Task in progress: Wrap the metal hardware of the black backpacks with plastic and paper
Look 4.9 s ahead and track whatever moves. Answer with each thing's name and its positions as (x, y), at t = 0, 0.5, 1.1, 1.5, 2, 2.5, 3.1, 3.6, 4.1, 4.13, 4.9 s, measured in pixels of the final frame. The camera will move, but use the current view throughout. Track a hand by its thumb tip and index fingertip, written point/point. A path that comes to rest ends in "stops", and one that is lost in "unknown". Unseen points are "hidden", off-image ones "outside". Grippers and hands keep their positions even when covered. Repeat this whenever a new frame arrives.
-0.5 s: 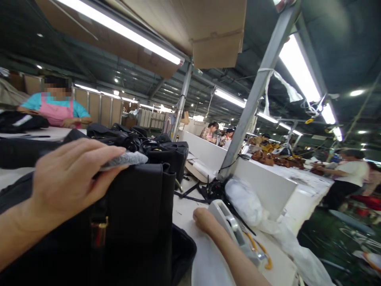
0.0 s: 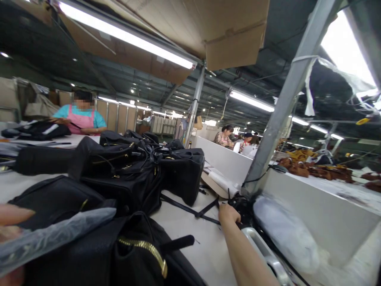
right hand: (217, 209)/(221, 208) (218, 163)/(218, 176) unknown

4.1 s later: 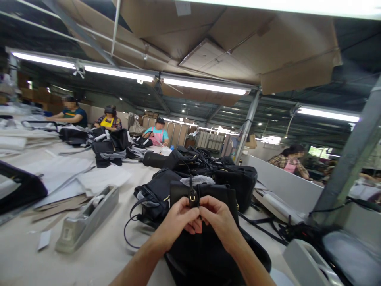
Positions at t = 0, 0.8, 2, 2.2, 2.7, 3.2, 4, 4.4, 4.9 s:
black leather hang tag with gold emblem: (193, 199) (194, 202) (194, 210) (197, 220) (201, 221) (196, 223) hidden hidden hidden
left hand: (201, 211)/(198, 208) (188, 206)/(192, 207) (184, 191)/(186, 196) (192, 194)/(189, 190) (204, 184)/(205, 184) (204, 189)/(202, 193) unknown
right hand: (196, 207)/(196, 211) (195, 209)/(193, 207) (200, 224)/(199, 225) (200, 233)/(195, 233) (207, 233)/(205, 236) (202, 240)/(197, 235) outside outside outside

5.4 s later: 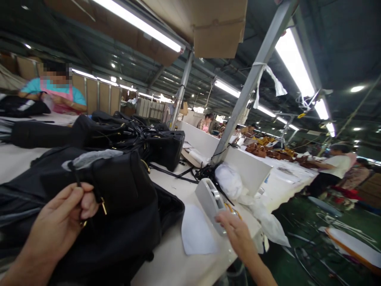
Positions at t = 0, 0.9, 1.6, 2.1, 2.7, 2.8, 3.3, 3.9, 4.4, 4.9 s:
black leather hang tag with gold emblem: (82, 222) (72, 223) (67, 210) (43, 239) (14, 273) outside (39, 261) (50, 256) (56, 255) (59, 255)
white tissue paper sheet: (198, 232) (199, 220) (107, 225) (90, 237) (68, 253) (70, 254) (29, 259) (27, 263) (48, 256) (54, 262)
left hand: (88, 184)/(87, 190) (79, 188)/(90, 187) (86, 206)/(89, 187) (49, 199)/(59, 196) (30, 223)/(20, 229) (15, 225)/(3, 233) (51, 224)/(31, 235) (39, 232)/(63, 221) (50, 222)/(68, 220) (57, 214)/(72, 220)
right hand: (221, 214)/(216, 221) (205, 214)/(202, 213) (139, 200)/(148, 187) unknown

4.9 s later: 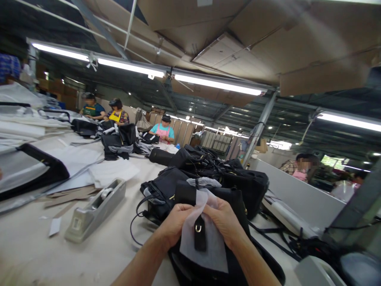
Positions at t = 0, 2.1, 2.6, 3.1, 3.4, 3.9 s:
black leather hang tag with gold emblem: (200, 234) (223, 233) hidden hidden hidden hidden
white tissue paper sheet: (202, 236) (227, 231) (214, 229) (194, 227) (190, 225) (193, 209)
left hand: (203, 208)/(200, 216) (224, 224)/(222, 216) (203, 191)/(214, 201) (202, 211)/(199, 216) (194, 207)/(192, 211) (188, 202)/(196, 202)

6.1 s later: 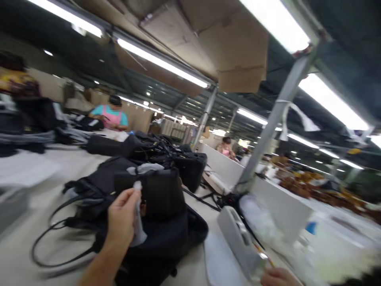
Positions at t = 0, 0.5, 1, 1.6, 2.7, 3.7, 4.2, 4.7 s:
black backpack with gold buckle: (152, 222) (152, 222) (152, 222) (152, 222) (152, 222) (141, 215) (149, 192) (76, 128)
white tissue paper sheet: (138, 217) (136, 208) (130, 205) (118, 229) (127, 230) (88, 244) (115, 206) hidden
small piece of clear tape: (264, 257) (133, 191) (132, 192) (126, 191) hidden hidden hidden hidden
left hand: (140, 191)/(138, 190) (136, 192)/(141, 196) (131, 198)/(135, 192) (127, 196)/(115, 205) (136, 206)/(135, 205) (111, 225)/(107, 204) (101, 181)/(100, 182) unknown
right hand: (247, 268)/(263, 282) (134, 191)/(138, 198) (136, 195)/(137, 201) (124, 196)/(129, 195) (133, 190)/(128, 192) (168, 207)/(169, 204) unknown

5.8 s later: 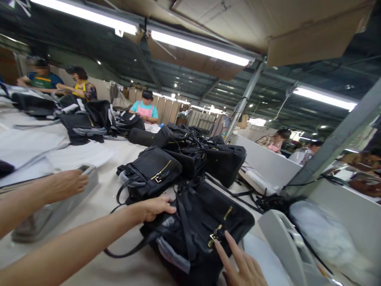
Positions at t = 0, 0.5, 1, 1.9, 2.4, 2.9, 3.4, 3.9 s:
black backpack with gold buckle and straps: (199, 230) (190, 246) (190, 226) (191, 207) (197, 215) (201, 212) (198, 213) (196, 215)
left hand: (180, 214)/(179, 209) (181, 213)/(183, 213) (164, 149)/(170, 143) (181, 177)/(176, 183) (187, 181)/(183, 183) (209, 208)/(190, 197) (196, 204)/(189, 200) (198, 206)/(191, 204)

